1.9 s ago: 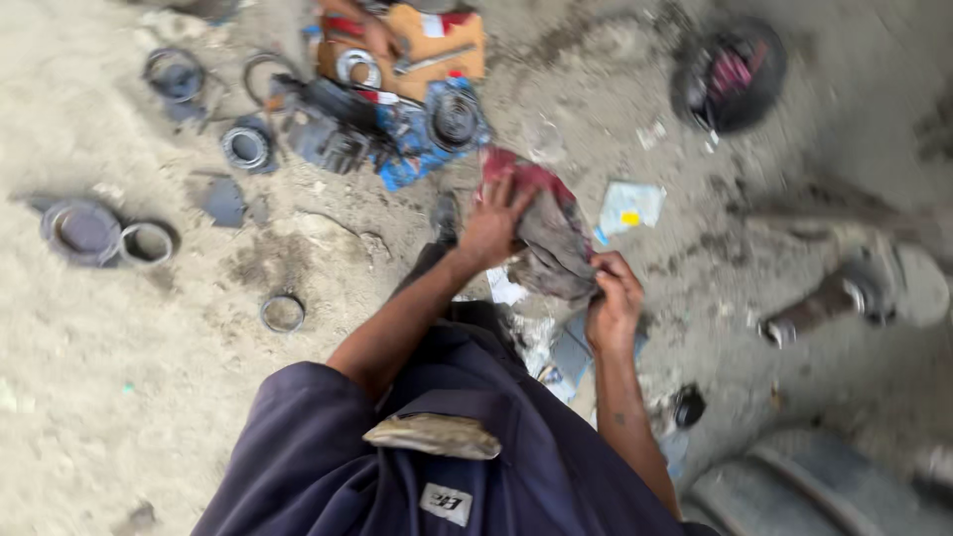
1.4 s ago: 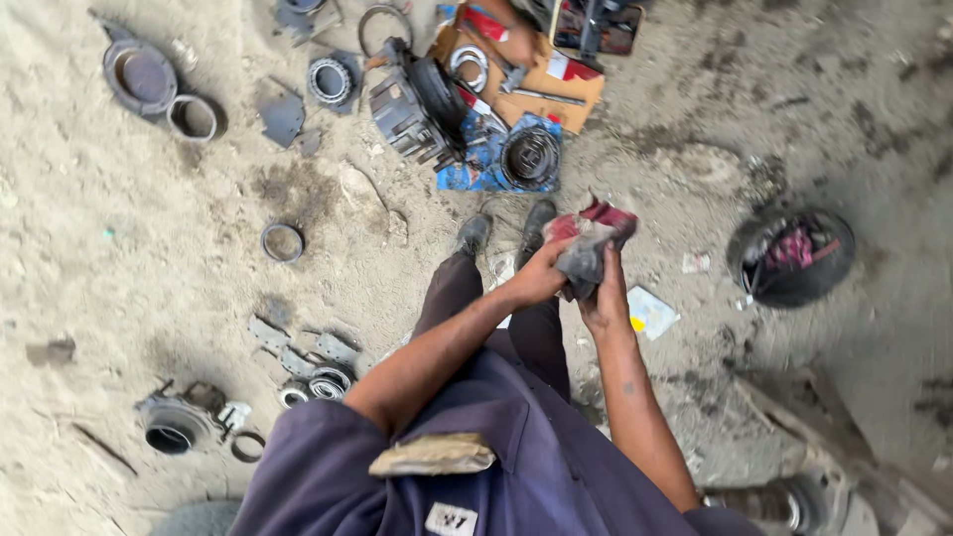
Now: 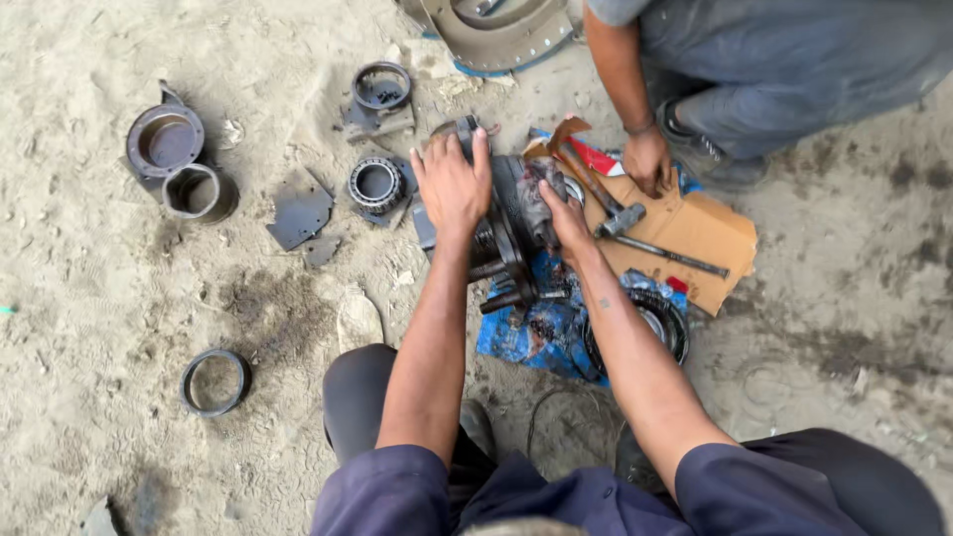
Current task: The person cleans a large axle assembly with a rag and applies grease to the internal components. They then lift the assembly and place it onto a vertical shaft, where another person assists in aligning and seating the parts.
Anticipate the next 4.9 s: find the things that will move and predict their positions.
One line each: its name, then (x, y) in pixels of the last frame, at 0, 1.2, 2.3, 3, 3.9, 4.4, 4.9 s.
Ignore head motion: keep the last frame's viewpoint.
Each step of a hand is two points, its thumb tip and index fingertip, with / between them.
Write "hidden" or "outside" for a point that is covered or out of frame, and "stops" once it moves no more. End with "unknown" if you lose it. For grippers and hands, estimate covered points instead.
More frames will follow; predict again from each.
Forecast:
dirty red and grey rag: (539, 201) (506, 266) (510, 258) (510, 268) (521, 266) (532, 218) (528, 286)
dark metal wheel hub with studs: (484, 216) (459, 229) (456, 241) (463, 232) (469, 232) (461, 233) (471, 232)
left hand: (478, 133)/(448, 133) (405, 192)/(387, 203) (398, 198)/(393, 199) (397, 194)/(401, 196) (403, 196)/(399, 196) stops
right hand: (540, 186)/(531, 186) (494, 275)/(500, 259) (521, 267)/(513, 260) (519, 257)/(508, 259) (525, 260)/(529, 251) (529, 222)/(531, 206) (518, 314)/(512, 306)

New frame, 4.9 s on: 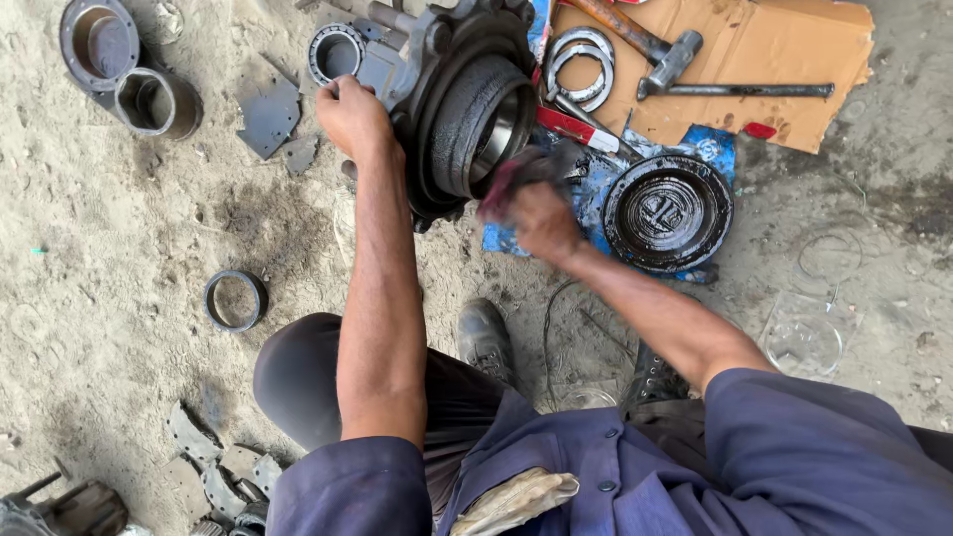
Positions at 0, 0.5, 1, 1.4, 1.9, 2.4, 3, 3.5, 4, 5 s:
dirty red and grey rag: (521, 179) (534, 44) (509, 197) (541, 121) (490, 159) (518, 117) (483, 195) (479, 207) hidden hidden
dark metal wheel hub with studs: (451, 116) (442, 113) (452, 112) (450, 119) (448, 105) (453, 108) (459, 99) (459, 104) (464, 97) (463, 90)
left hand: (347, 80)/(347, 78) (347, 81)/(350, 84) (348, 79)/(350, 80) (348, 84)/(358, 91) (349, 78)/(356, 81) (348, 79)/(356, 83) (354, 89)/(358, 83) (355, 87)/(360, 83) (362, 81)/(366, 79) (365, 84)/(372, 81)
right hand: (512, 214)/(504, 205) (527, 117)/(532, 59) (509, 190)/(528, 181) (510, 159)/(496, 133) (477, 169)/(478, 143) (517, 142)/(517, 110) (485, 148)/(483, 145) (469, 175)/(459, 144) (446, 152)/(437, 131) (429, 108)/(416, 98)

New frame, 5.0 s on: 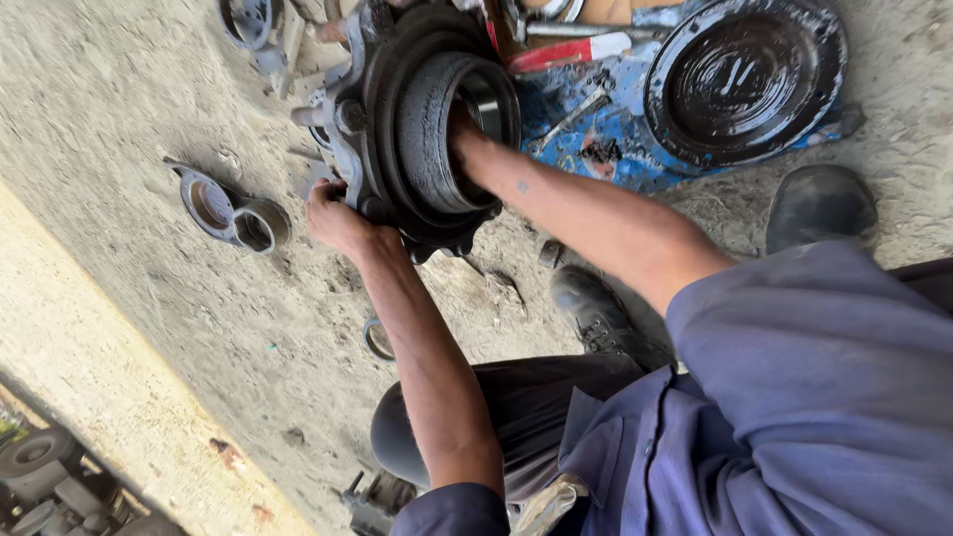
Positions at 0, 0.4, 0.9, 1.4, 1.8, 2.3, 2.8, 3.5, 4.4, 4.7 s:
right hand: (415, 143)/(402, 137) (439, 177)/(429, 172) (459, 151)/(446, 143) (427, 154)/(413, 158) (458, 124)/(451, 110) (487, 158)/(477, 152) (427, 99)/(409, 113) (430, 116)/(411, 127) (448, 131)/(447, 121) (420, 147)/(417, 154)

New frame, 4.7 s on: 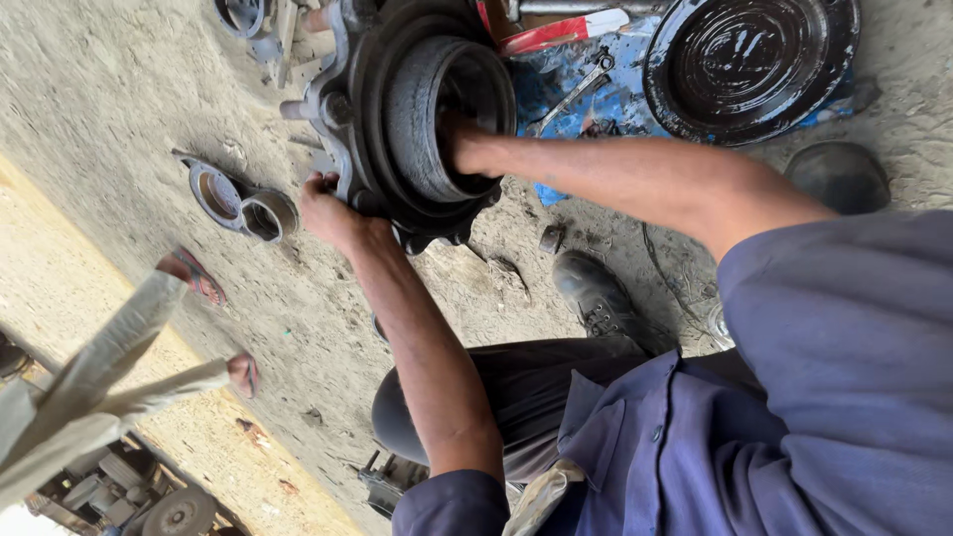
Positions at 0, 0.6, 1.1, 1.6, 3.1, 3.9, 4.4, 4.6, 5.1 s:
dirty red and grey rag: hidden hidden hidden hidden (209, 187) (194, 235) (251, 239) (227, 255) (246, 247)
dark metal wheel hub with studs: (417, 116) (413, 117) (398, 114) (399, 131) outside stops
left hand: (318, 186)/(328, 174) (323, 183)/(332, 171) (317, 179)/(315, 169) (323, 173)/(329, 168) (232, 364)/(149, 340) (123, 292)/(189, 302) (150, 259)/(154, 229) (138, 283)/(129, 249) (123, 305)/(165, 286)
right hand: (411, 135)/(410, 142) (397, 131)/(393, 151) (417, 123)/(414, 144) (422, 100)/(417, 119) outside/(173, 13) (147, 135)/(150, 122) (377, 399)/(355, 350) (237, 285)/(234, 219) (231, 197)/(221, 170)

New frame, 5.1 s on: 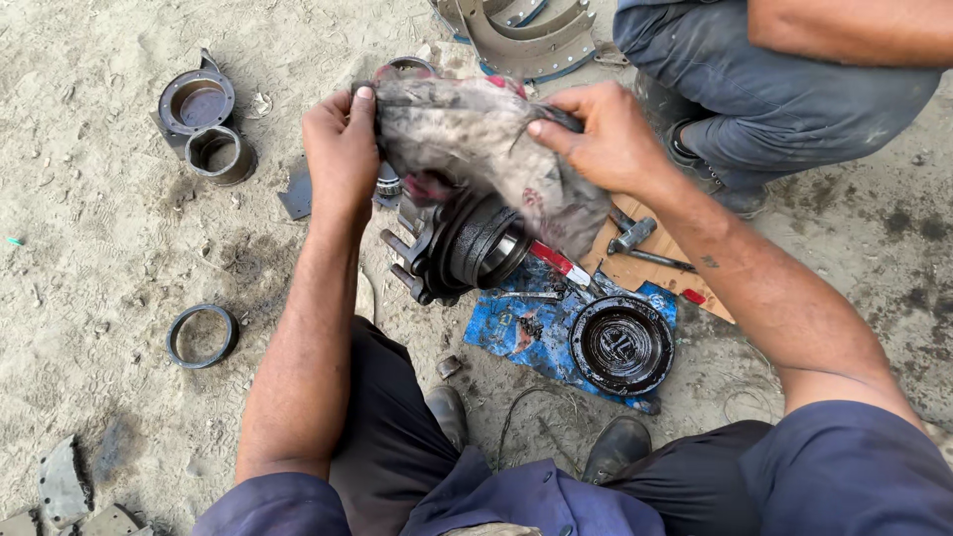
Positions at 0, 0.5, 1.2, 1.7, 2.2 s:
dirty red and grey rag: (484, 149) (500, 121) (488, 120) (539, 134) (529, 173)
left hand: (367, 82)/(390, 106) (373, 48)/(383, 92) (321, 68)/(341, 68) (526, 159)/(462, 109) (517, 161)/(521, 149)
right hand: (537, 133)/(540, 123) (571, 81)/(561, 93) (608, 47)/(587, 49) (588, 51)/(553, 60) (593, 55)/(602, 38)

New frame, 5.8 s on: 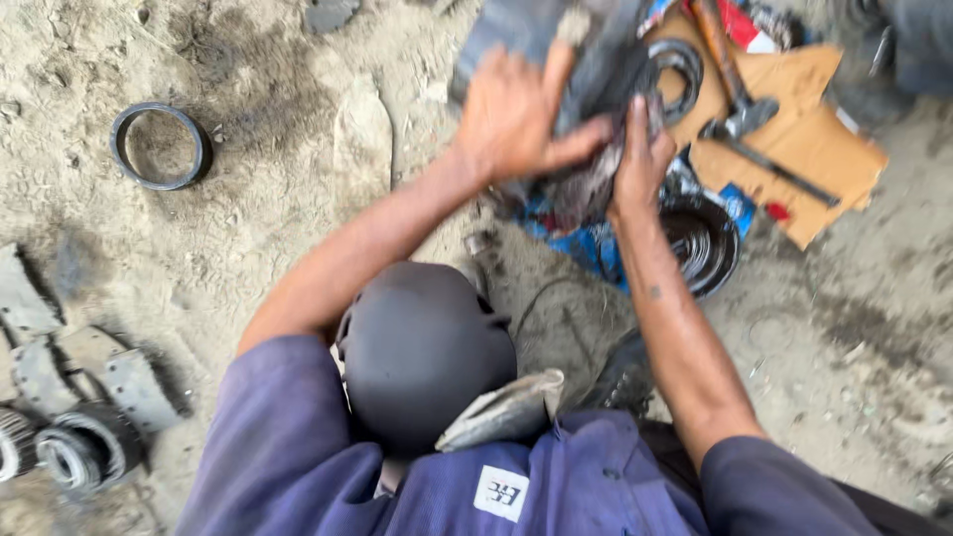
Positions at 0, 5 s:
dirty red and grey rag: (590, 176) (531, 116)
dark metal wheel hub with studs: (554, 82) outside
left hand: (596, 128)/(555, 54) outside
right hand: (642, 100)/(625, 106) (557, 72)/(555, 51)

